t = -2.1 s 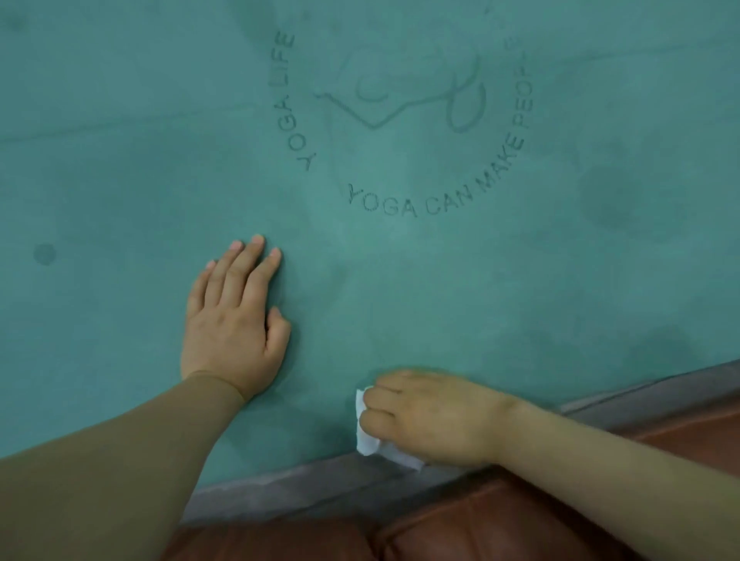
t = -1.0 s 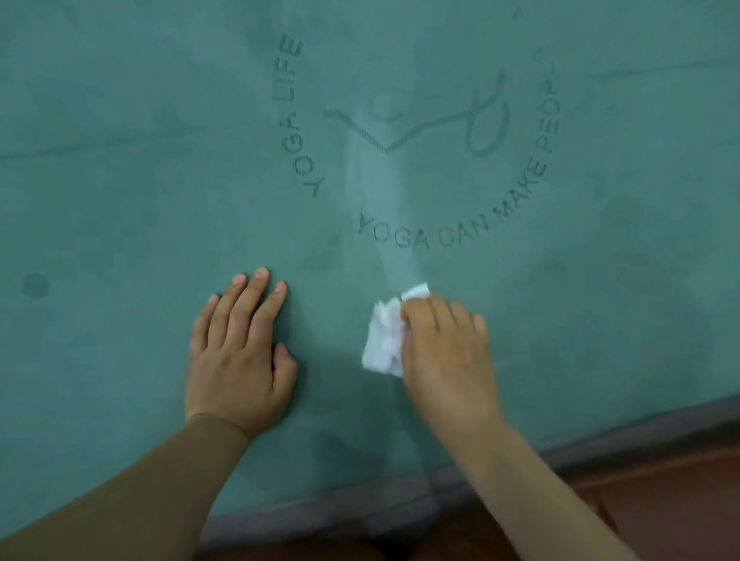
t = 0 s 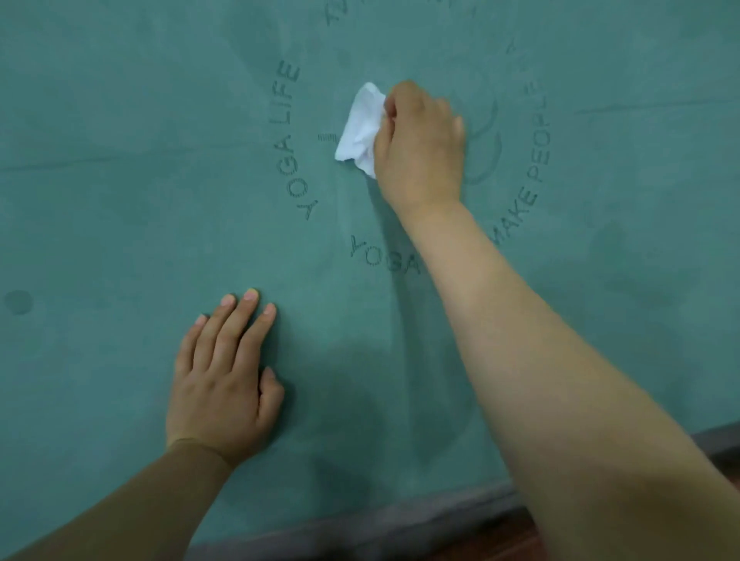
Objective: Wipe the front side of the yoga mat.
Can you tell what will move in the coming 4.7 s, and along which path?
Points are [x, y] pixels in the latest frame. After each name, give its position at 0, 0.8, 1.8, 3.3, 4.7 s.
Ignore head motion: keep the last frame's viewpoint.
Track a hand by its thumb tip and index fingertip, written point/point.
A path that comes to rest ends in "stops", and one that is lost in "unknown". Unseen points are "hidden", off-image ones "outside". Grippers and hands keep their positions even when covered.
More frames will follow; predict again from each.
white wet wipe: [364, 130] [478, 308] [430, 128] [481, 48] [582, 339]
left hand: [266, 365]/[261, 304] [266, 363]/[262, 304] [265, 364]/[258, 306] [268, 365]/[261, 307] [569, 160]/[569, 101]
right hand: [399, 127]/[396, 127] [504, 307]/[505, 310] [469, 124]/[465, 126] [516, 34]/[518, 22] [609, 345]/[609, 352]

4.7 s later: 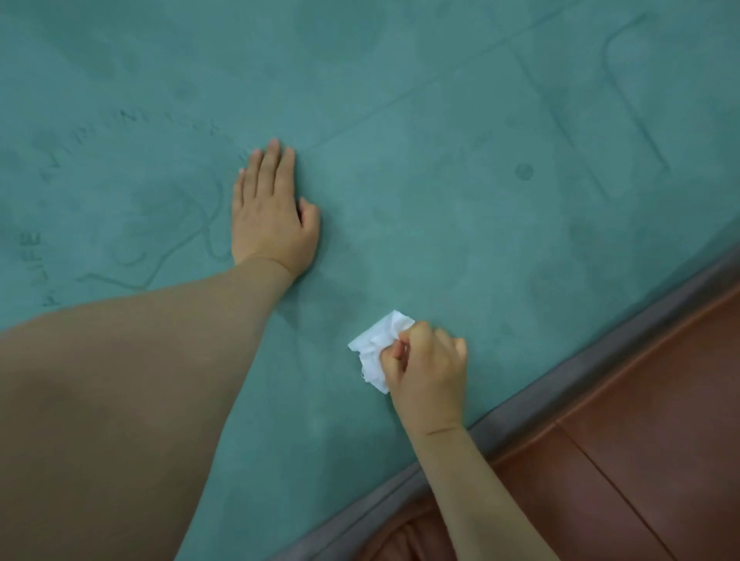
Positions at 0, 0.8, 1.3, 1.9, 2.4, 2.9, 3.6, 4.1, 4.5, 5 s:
white wet wipe: [380, 348] [316, 147] [322, 160] [477, 70] [447, 71] [462, 95] [326, 157] [309, 170] [507, 110] [500, 98]
right hand: [405, 345]/[409, 350] [340, 155]/[331, 139] [325, 163]/[316, 167] [474, 70]/[468, 71] [453, 89]/[444, 71] [466, 116]/[458, 93] [340, 174]/[314, 166] [300, 204]/[290, 190] [497, 129]/[485, 115] [490, 128]/[476, 108]

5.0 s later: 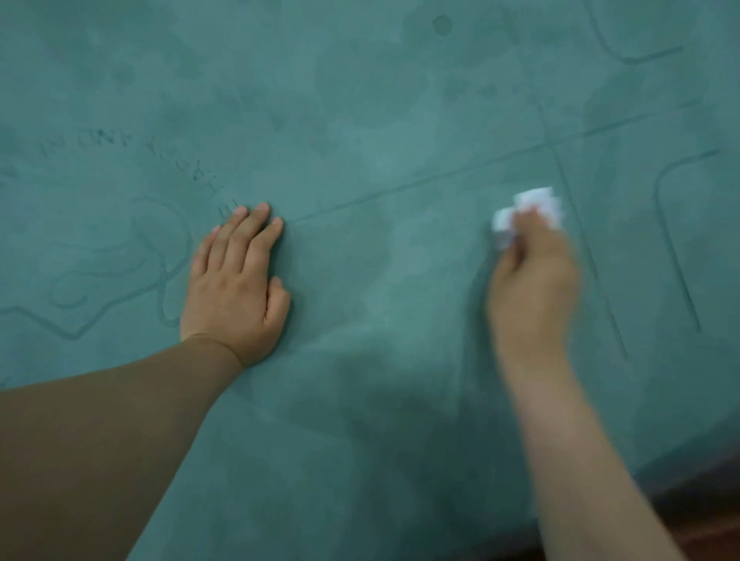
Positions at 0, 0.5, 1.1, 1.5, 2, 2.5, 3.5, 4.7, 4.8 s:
white wet wipe: [526, 215] [555, 207] [472, 265] [593, 253] [597, 283] [630, 367] [606, 359] [386, 520] [364, 547]
right hand: [507, 245]/[497, 216] [555, 229]/[547, 201] [479, 289]/[474, 267] [587, 276]/[583, 250] [601, 310]/[596, 284] [592, 366]/[586, 332] [597, 380]/[593, 337] outside/[382, 503] outside/[352, 545]

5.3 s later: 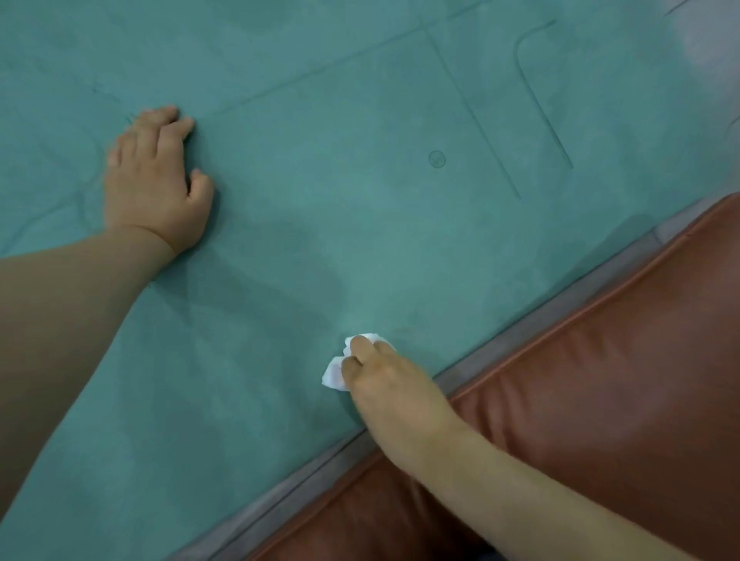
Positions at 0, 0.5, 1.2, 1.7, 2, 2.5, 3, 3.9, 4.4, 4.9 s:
white wet wipe: [350, 360] [371, 365] [361, 363] [354, 362] [187, 102] [304, 271] [407, 317] [346, 133] [470, 296] [495, 239]
left hand: [194, 172]/[181, 124] [194, 171]/[180, 122] [195, 171]/[183, 124] [186, 168]/[181, 124] [189, 155]/[181, 116] [185, 165]/[179, 119] [184, 168]/[178, 119] stops
right hand: [370, 378]/[361, 372] [385, 347]/[380, 335] [377, 408]/[375, 402] [385, 401]/[366, 373] [198, 114]/[200, 114] [311, 264]/[308, 270] [416, 314]/[409, 305] [349, 146]/[355, 137] [480, 283]/[481, 294] [505, 236]/[502, 248]

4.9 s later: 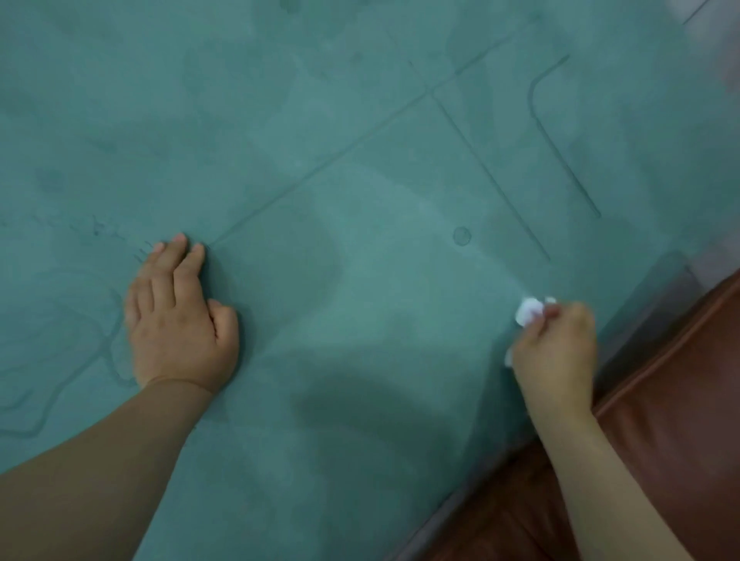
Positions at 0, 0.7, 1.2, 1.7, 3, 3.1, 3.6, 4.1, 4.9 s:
white wet wipe: [531, 317] [577, 322] [501, 199] [363, 91] [543, 290] [542, 290] [579, 159] [476, 89] outside
left hand: [210, 303]/[189, 249] [213, 302]/[190, 250] [213, 302]/[189, 249] [214, 302]/[190, 248] [446, 161]/[435, 102] [446, 161]/[436, 104] [449, 163]/[435, 112] [448, 163]/[430, 115] [450, 167]/[431, 117]
right hand: [542, 315]/[539, 325] [588, 324]/[584, 338] [514, 210]/[507, 213] [369, 75]/[378, 83] [559, 289]/[563, 290] [556, 290]/[561, 291] [590, 143]/[608, 135] [489, 93]/[482, 101] outside

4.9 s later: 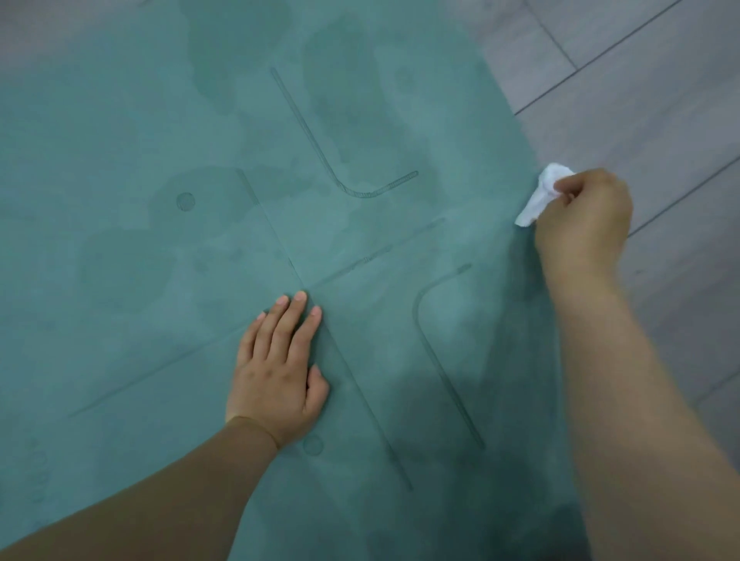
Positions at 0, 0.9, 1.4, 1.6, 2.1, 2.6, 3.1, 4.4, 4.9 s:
white wet wipe: [545, 193] [385, 314] [399, 338] [552, 233] [582, 236] [523, 227] [520, 263] [394, 452] [489, 360]
right hand: [575, 196]/[566, 180] [410, 314]/[391, 310] [423, 349]/[404, 330] [572, 247]/[567, 234] [596, 263]/[591, 249] [544, 241]/[543, 221] [541, 277]/[533, 272] [414, 465]/[404, 450] [498, 367]/[498, 359]

